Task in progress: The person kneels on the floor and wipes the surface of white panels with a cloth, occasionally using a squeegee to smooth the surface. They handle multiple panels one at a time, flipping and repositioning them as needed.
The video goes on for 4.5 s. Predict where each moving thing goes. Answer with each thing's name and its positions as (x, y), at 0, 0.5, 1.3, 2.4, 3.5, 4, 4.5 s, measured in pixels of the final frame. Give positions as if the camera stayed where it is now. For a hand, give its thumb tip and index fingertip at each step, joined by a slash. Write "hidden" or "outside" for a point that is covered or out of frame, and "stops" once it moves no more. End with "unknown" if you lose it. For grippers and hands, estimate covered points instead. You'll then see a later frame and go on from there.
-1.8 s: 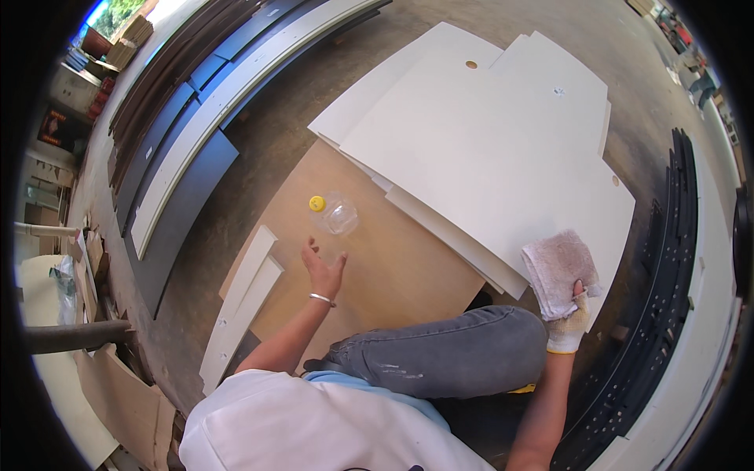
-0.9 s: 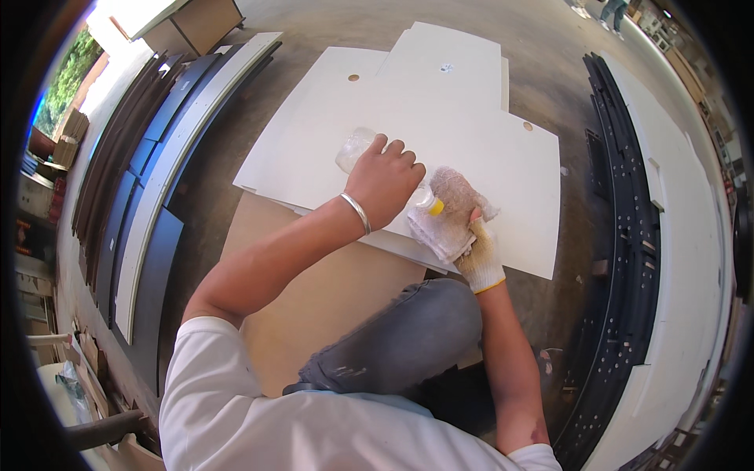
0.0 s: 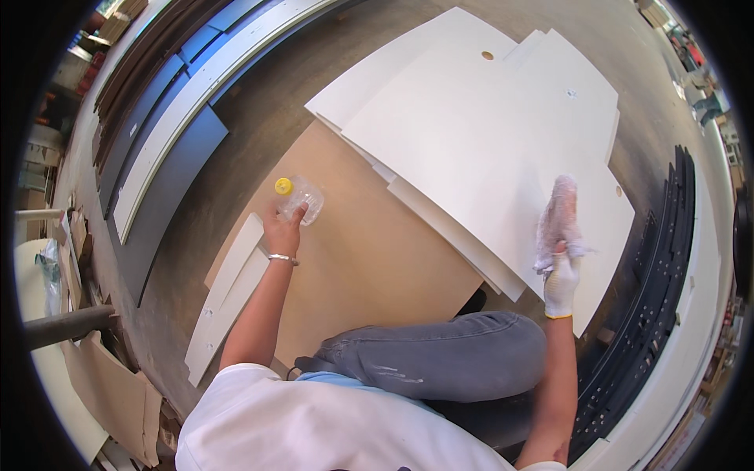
stained pinkish-white cloth: (561, 224) (422, 184) (527, 286) (542, 284) (555, 272) (609, 240) (586, 290)
large white notched panel with two holes: (501, 153) (501, 153) (501, 153) (501, 153) (501, 153) (503, 169) (511, 162)
left hand: (308, 207)/(288, 197) (365, 210)/(369, 195) (511, 169)/(514, 134) unknown
right hand: (557, 241)/(557, 221) (432, 216)/(418, 197) (518, 308)/(519, 288) (531, 294)/(537, 280) (539, 283)/(551, 265) (596, 242)/(601, 234) (569, 303)/(585, 284)

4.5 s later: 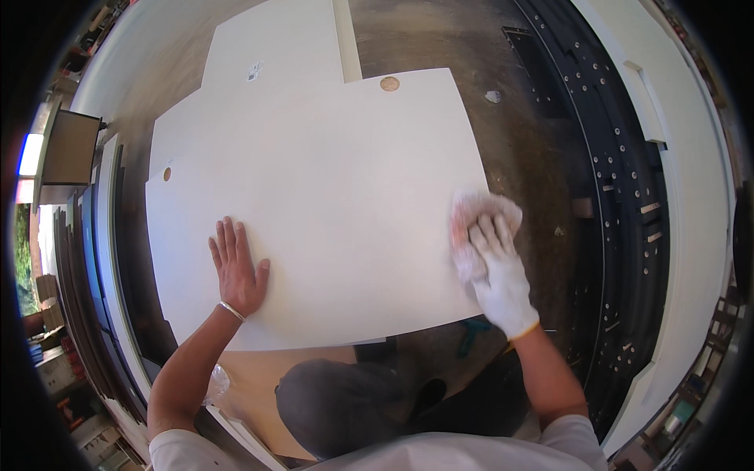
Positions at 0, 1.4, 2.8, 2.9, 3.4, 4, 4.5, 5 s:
stained pinkish-white cloth: (484, 231) (374, 76) (258, 114) (287, 98) (203, 154) (169, 187) (185, 274) (209, 338)
large white notched panel with two holes: (300, 183) (305, 182) (286, 210) (284, 207) (267, 214) stops
left hand: (259, 260)/(236, 223) (278, 258)/(249, 221) (213, 289)/(183, 283) (217, 291)/(197, 269) (242, 282)/(213, 259) (242, 279)/(218, 253) (266, 289)/(244, 265) (284, 293)/(252, 265)
right hand: (473, 266)/(473, 229) (342, 83)/(343, 72) (252, 136)/(248, 116) (282, 121)/(279, 99) (198, 175)/(191, 162) (170, 200)/(167, 197) (197, 274)/(195, 277) (207, 324)/(209, 318)

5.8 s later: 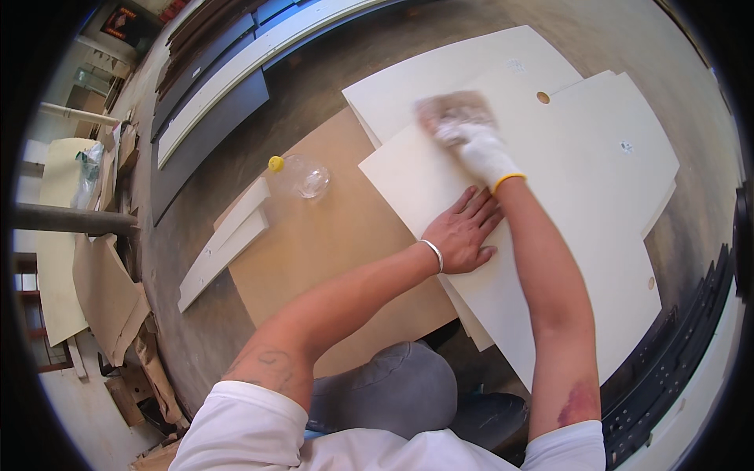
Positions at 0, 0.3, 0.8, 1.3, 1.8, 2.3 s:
stained pinkish-white cloth: (455, 118) (379, 168) (375, 172) (452, 276) (562, 404) (568, 410)
large white notched panel with two holes: (530, 198) (530, 198) (529, 219) (525, 227) (537, 234) (537, 234)
left hand: (492, 246)/(501, 207) (491, 253)/(506, 223) (476, 174)/(491, 166) (448, 150)/(456, 119) unknown
right hand: (446, 134)/(435, 133) (408, 190)/(389, 180) (397, 206)/(388, 187) (433, 296)/(442, 270) (542, 411)/(560, 398) (546, 397)/(565, 390)

